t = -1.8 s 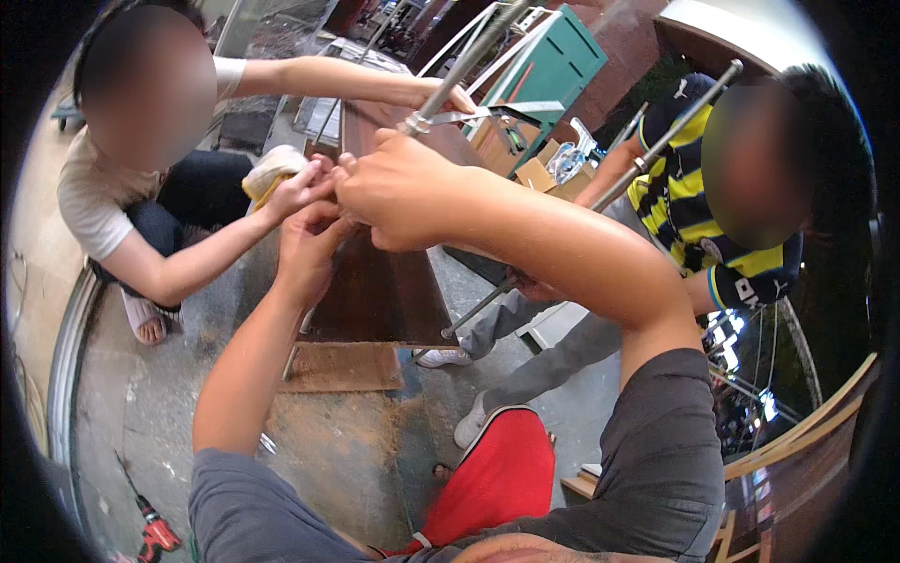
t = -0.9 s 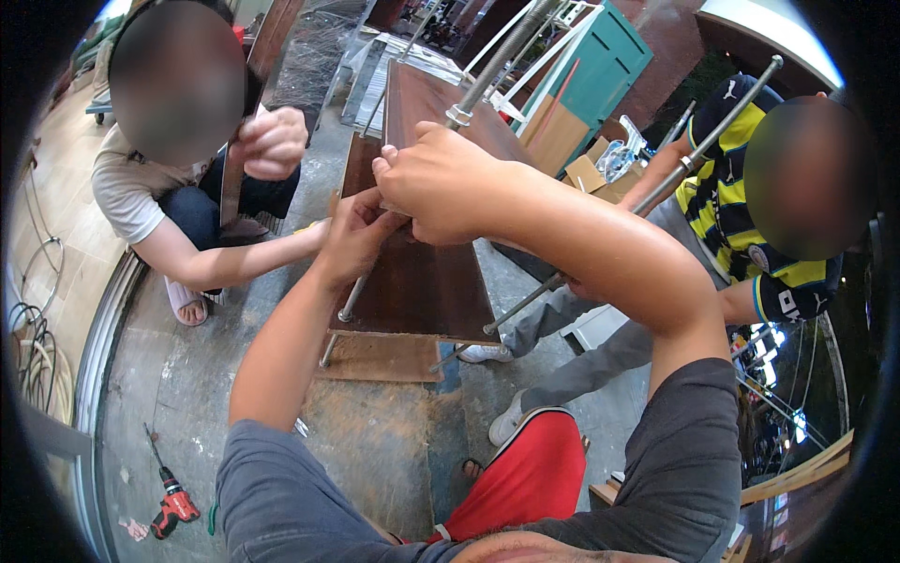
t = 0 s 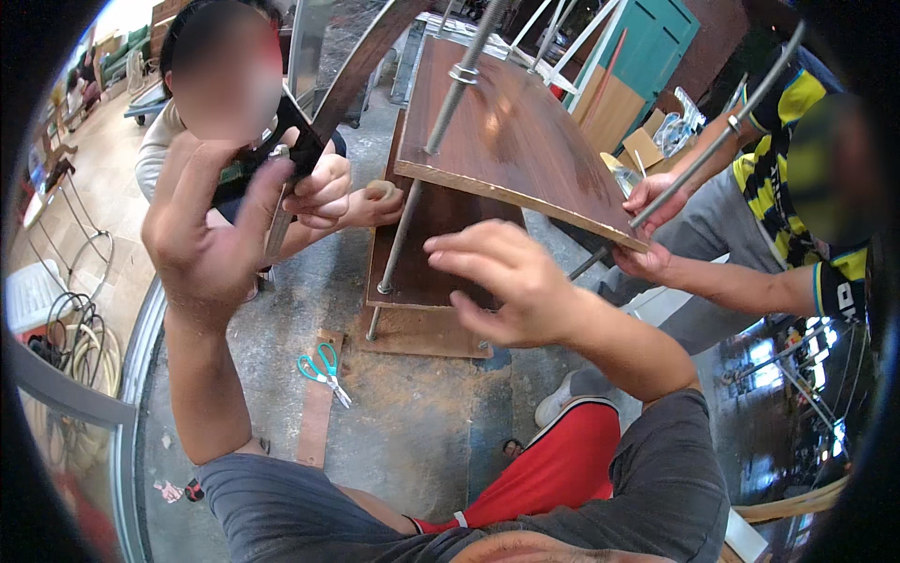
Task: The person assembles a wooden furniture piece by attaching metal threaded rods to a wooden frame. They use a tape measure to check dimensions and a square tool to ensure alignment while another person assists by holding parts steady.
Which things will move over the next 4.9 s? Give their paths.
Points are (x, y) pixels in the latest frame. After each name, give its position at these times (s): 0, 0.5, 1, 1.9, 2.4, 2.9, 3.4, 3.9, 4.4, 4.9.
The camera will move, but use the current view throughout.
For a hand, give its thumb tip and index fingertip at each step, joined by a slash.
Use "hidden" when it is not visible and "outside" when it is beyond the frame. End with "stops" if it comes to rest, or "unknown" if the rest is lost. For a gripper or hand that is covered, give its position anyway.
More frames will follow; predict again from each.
combination square with black head and steel ruler: (288, 148) (386, 230) (609, 269) (585, 278) (587, 277) (580, 274) (580, 271) (578, 272) (578, 273) (530, 378)
left hand: (282, 170)/(251, 132) (212, 250)/(204, 213) (542, 255)/(540, 249) (532, 268)/(526, 262) (536, 266)/(529, 261) (531, 265)/(522, 259) (540, 268)/(533, 263) (536, 267)/(528, 266) (539, 270)/(536, 263) (457, 406)/(453, 399)
right hand: (465, 292)/(439, 260) (480, 340)/(471, 310) (512, 336)/(504, 338) (510, 319)/(503, 323) (509, 320)/(504, 322) (504, 322)/(500, 324) (508, 322)/(502, 324) (508, 321)/(503, 324) (505, 325)/(500, 327) (610, 314)/(621, 300)

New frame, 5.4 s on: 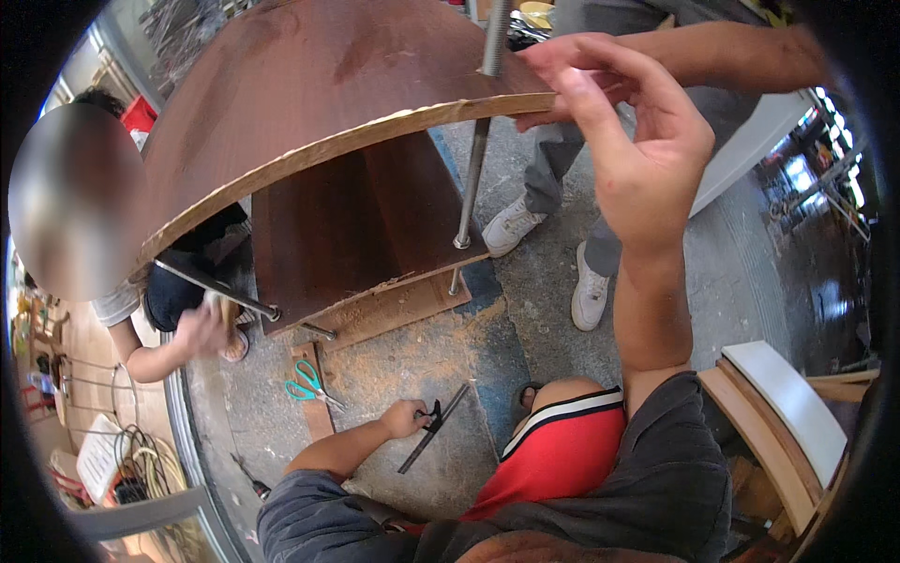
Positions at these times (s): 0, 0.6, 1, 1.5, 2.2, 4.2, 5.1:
combination square with black head and steel ruler: (435, 419) (427, 423) (427, 422) (430, 425) (432, 421) (290, 486) (288, 478)
left hand: (429, 421)/(424, 414) (418, 425)/(414, 415) (417, 426)/(412, 416) (421, 424)/(419, 414) (412, 424)/(413, 415) (284, 507)/(278, 499) (284, 501)/(280, 499)
right hand: (572, 81)/(579, 55) (482, 112)/(473, 100) (499, 105)/(473, 91) (505, 104)/(480, 89) (515, 91)/(477, 106) (534, 90)/(476, 96) (577, 184)/(572, 150)

